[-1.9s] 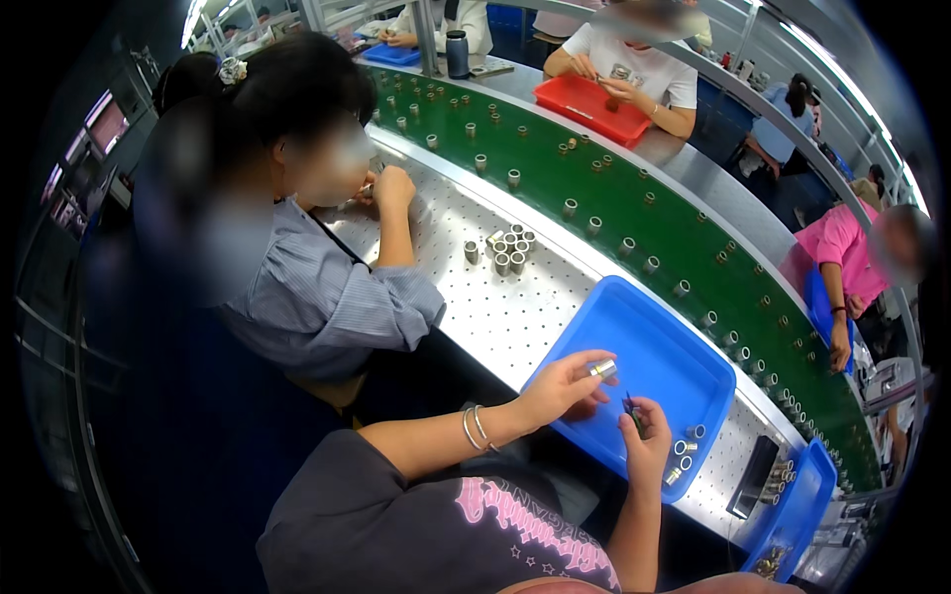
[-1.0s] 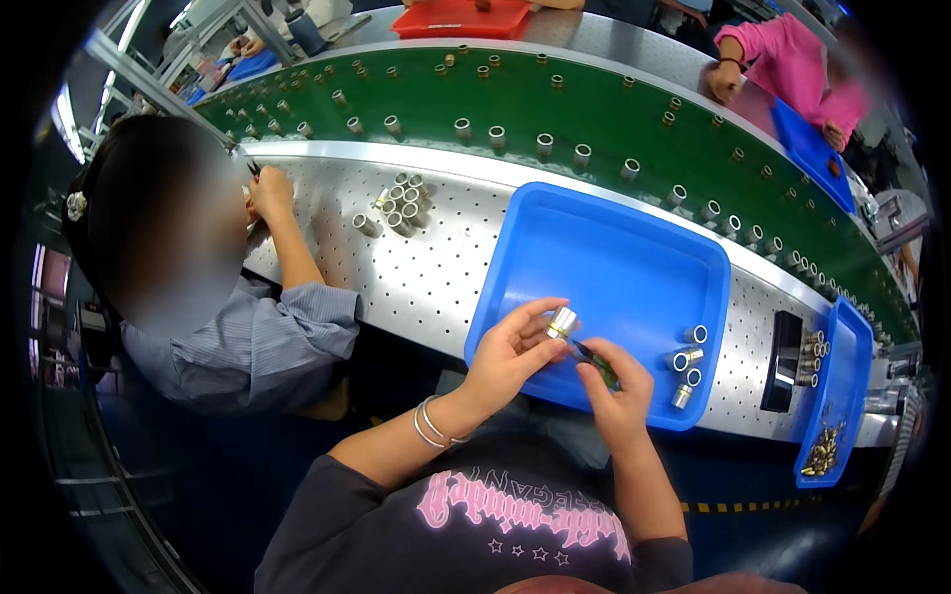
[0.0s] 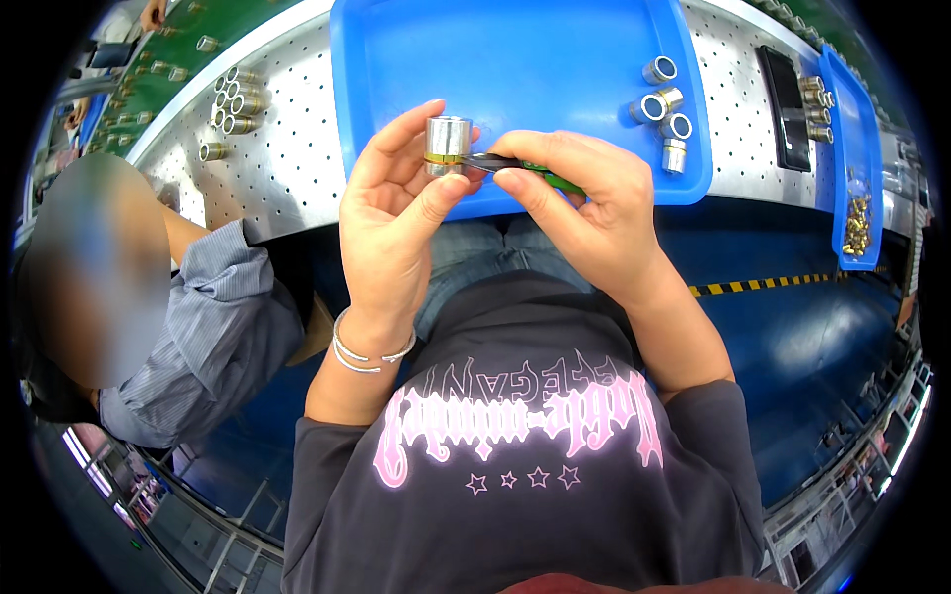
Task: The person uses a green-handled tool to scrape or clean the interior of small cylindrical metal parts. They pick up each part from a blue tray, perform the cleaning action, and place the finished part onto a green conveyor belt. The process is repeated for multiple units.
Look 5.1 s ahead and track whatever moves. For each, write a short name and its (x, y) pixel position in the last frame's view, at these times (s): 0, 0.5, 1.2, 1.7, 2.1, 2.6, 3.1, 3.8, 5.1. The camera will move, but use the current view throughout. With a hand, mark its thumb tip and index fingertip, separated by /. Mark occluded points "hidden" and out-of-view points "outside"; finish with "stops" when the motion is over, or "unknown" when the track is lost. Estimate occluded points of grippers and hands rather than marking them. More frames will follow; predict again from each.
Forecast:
green-handled snips: (528, 171) (533, 168) (548, 106) (514, 57) (490, 37) outside outside (502, 44) (576, 16)
metal cylinder with yellow band: (447, 144) (450, 141) (458, 120) (410, 75) (409, 52) outside outside outside outside
metal cylinder with yellow band: (214, 151) (214, 151) (214, 151) (214, 151) (214, 151) (214, 151) (228, 143) (376, 78) (439, 58)
left hand: (463, 176)/(434, 105) (465, 177)/(439, 104) (482, 165)/(460, 94) (437, 112)/(451, 59) (456, 97)/(439, 41) (350, 74)/(326, 37) (238, 148)/(219, 125) (373, 71)/(380, 47) (434, 66)/(445, 36)
right hand: (505, 180)/(504, 152) (506, 172)/(507, 152) (494, 114)/(495, 98) (474, 86)/(455, 72) (459, 53)/(450, 61) outside outside (456, 65)/(437, 41) (510, 42)/(519, 37)

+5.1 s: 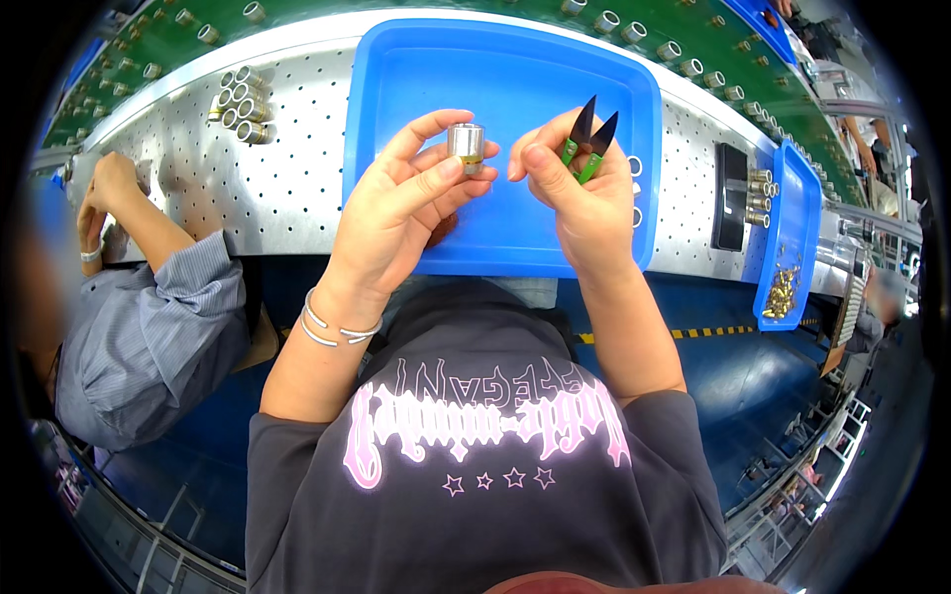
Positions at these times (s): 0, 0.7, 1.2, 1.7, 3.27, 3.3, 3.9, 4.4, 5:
green-handled snips: (585, 144) (579, 167) (571, 180) (591, 168) (526, 177) (527, 177) (528, 177) (513, 177) (549, 173)
metal cylinder with yellow band: (465, 146) (456, 138) (508, 188) (483, 164) (458, 148) (460, 150) (464, 151) (462, 152) (471, 152)
left hand: (462, 156)/(468, 117) (444, 150)/(452, 110) (488, 205)/(505, 124) (467, 179)/(475, 127) (453, 166)/(450, 120) (452, 167)/(450, 122) (459, 168)/(453, 126) (461, 168)/(458, 124) (456, 161)/(468, 126)
right hand: (529, 154)/(535, 147) (517, 177)/(532, 172) (535, 188)/(528, 160) (550, 172)/(565, 164) (499, 184)/(510, 159) (500, 183)/(511, 159) (504, 181)/(511, 163) (481, 182)/(492, 163) (512, 157)/(521, 152)

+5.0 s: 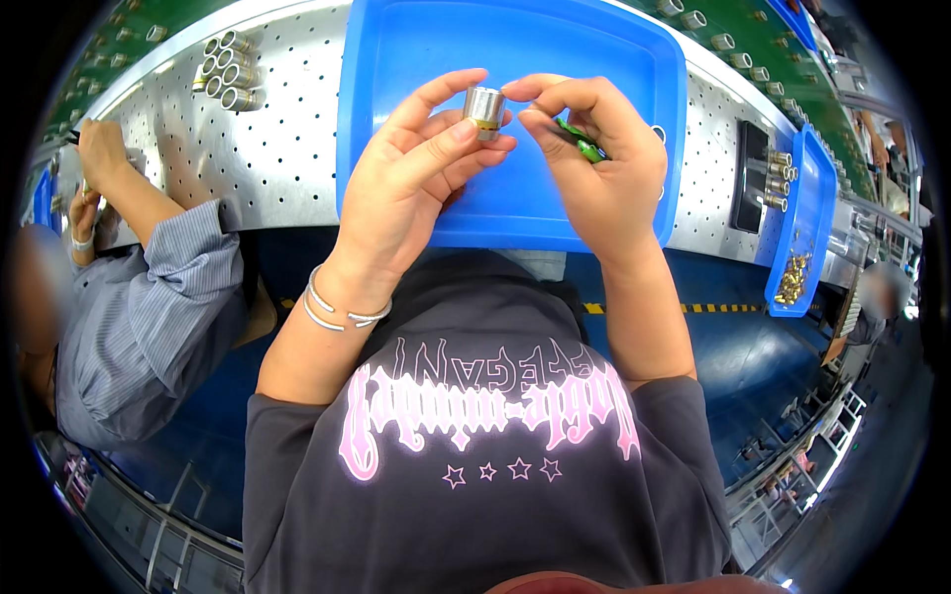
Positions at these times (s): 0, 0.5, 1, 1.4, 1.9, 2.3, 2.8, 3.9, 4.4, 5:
green-handled snips: (574, 137) (585, 119) (570, 145) (597, 131) (547, 142) (546, 150) (579, 139) (557, 2) (451, 112) (566, 111)
metal cylinder with yellow band: (483, 111) (478, 113) (483, 120) (487, 130) (461, 103) (466, 110) (459, 114) outside stops
metal cylinder with yellow band: (238, 98) (238, 98) (238, 98) (238, 98) (238, 98) (238, 98) (238, 98) (248, 96) (385, 115) (479, 129)
left hand: (468, 120)/(481, 82) (458, 121)/(475, 80) (482, 145)/(491, 92) (481, 150)/(491, 97) (465, 128)/(461, 69) (479, 146)/(465, 74) (472, 149)/(458, 75) (258, 99)/(256, 78) (401, 128)/(398, 71) (448, 140)/(472, 111)
right hand: (531, 118)/(543, 112) (530, 106)/(542, 101) (534, 120)/(547, 115) (537, 118)/(551, 103) (513, 150)/(526, 118) (518, 155)/(529, 129) (528, 142)/(541, 111) outside (434, 119)/(406, 94) (518, 126)/(505, 113)

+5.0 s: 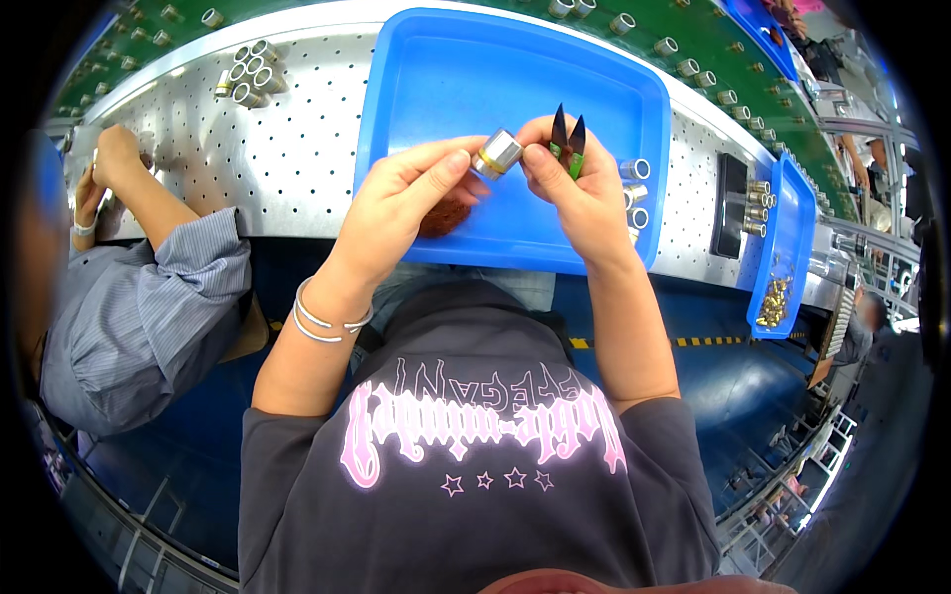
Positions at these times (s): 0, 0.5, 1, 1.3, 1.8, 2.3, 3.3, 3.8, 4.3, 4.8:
green-handled snips: (566, 144) (563, 194) (572, 176) (585, 177) (563, 194) (564, 166) (570, 180) (559, 163) (580, 168) (580, 175)
metal cylinder with yellow band: (496, 154) (490, 163) (495, 174) (503, 178) (488, 178) (471, 166) (459, 157) (503, 198) (489, 161) (475, 160)
left hand: (466, 164)/(485, 141) (491, 192)/(485, 133) (494, 197)/(485, 143) (493, 190)/(491, 142) (484, 192)/(480, 146) (457, 166)/(465, 128) (449, 164)/(452, 119) (482, 206)/(489, 141) (469, 173)/(479, 129) (466, 177)/(469, 125)
right hand: (525, 156)/(515, 144) (506, 195)/(518, 171) (526, 182)/(532, 178) (534, 179)/(532, 178) (511, 190)/(513, 171) (517, 171)/(506, 175) (515, 188)/(511, 175) (524, 179)/(518, 159) (531, 173)/(540, 165) (521, 176)/(533, 167)

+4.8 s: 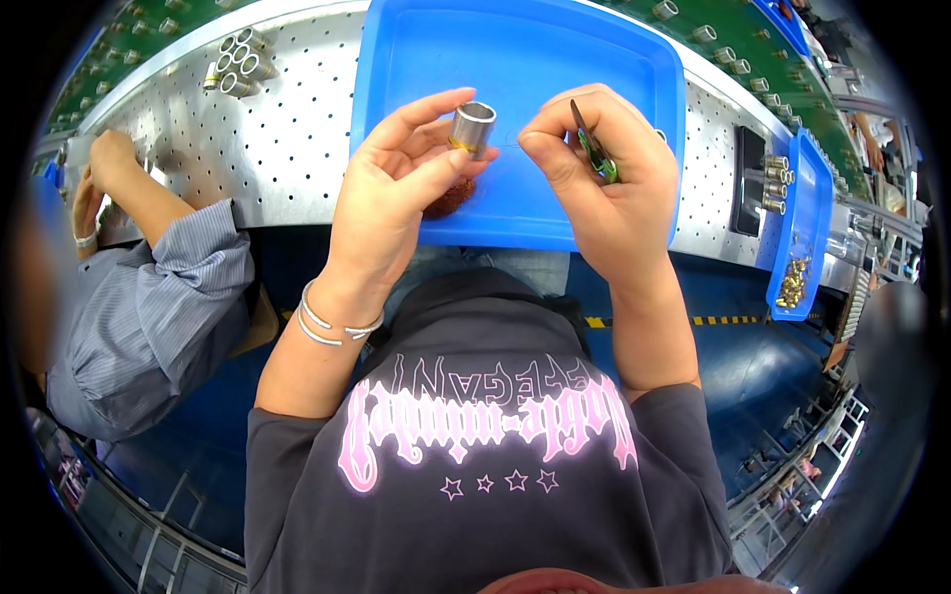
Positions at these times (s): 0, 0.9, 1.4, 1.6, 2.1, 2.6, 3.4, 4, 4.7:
green-handled snips: (591, 144) (526, 146) (534, 149) (537, 143) (513, 146) (527, 147) (526, 160) (555, 140) (532, 160)
metal cylinder with yellow band: (471, 129) (449, 115) (457, 116) (458, 118) (461, 116) (455, 117) (461, 131) stops
left hand: (466, 152)/(468, 96) (451, 139)/(444, 88) (456, 142)/(448, 88) (450, 138)/(452, 88) (455, 137)/(454, 90) (445, 128)/(454, 89) (468, 157)/(470, 102) (472, 154)/(474, 104) (473, 160)/(456, 98)
right hand: (526, 147)/(538, 137) (498, 154)/(505, 128) (499, 153)/(505, 131) (498, 152)/(509, 127) (493, 154)/(497, 129) (497, 139)/(509, 132) (515, 157)/(513, 132) (520, 146)/(528, 115) (501, 165)/(512, 144)

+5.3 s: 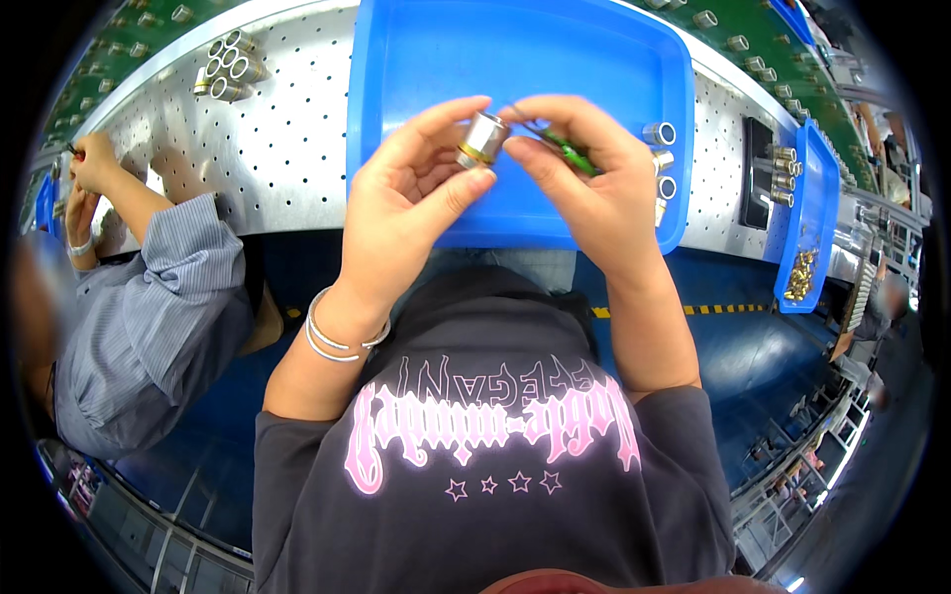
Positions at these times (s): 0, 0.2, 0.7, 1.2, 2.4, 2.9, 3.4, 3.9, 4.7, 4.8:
green-handled snips: (560, 146) (570, 56) outside (498, 94) (556, 154) (560, 127) (580, 137) (570, 141) (587, 162) (597, 145)
metal cylinder with yellow band: (483, 141) (503, 48) outside outside hidden hidden hidden hidden hidden hidden
metal cylinder with yellow band: (226, 89) (226, 89) (227, 87) (310, 85) (485, 141) (488, 146) (475, 139) (457, 136) (450, 120) (477, 131)
left hand: (487, 177)/(474, 98) (444, 141)/(416, 63) (247, 97)/(229, 78) (340, 104)/(307, 68) (468, 167)/(453, 87) (469, 170)/(458, 94) (467, 160)/(454, 94) (450, 154)/(452, 102) (440, 140)/(436, 80) (463, 160)/(453, 79)
right hand: (508, 149)/(513, 130) (524, 55)/(518, 48) outside (475, 95)/(447, 63) (505, 152)/(509, 122) (516, 131)/(510, 116) (530, 154)/(522, 152) (516, 150)/(517, 149) (535, 170)/(540, 166) (544, 151)/(549, 135)

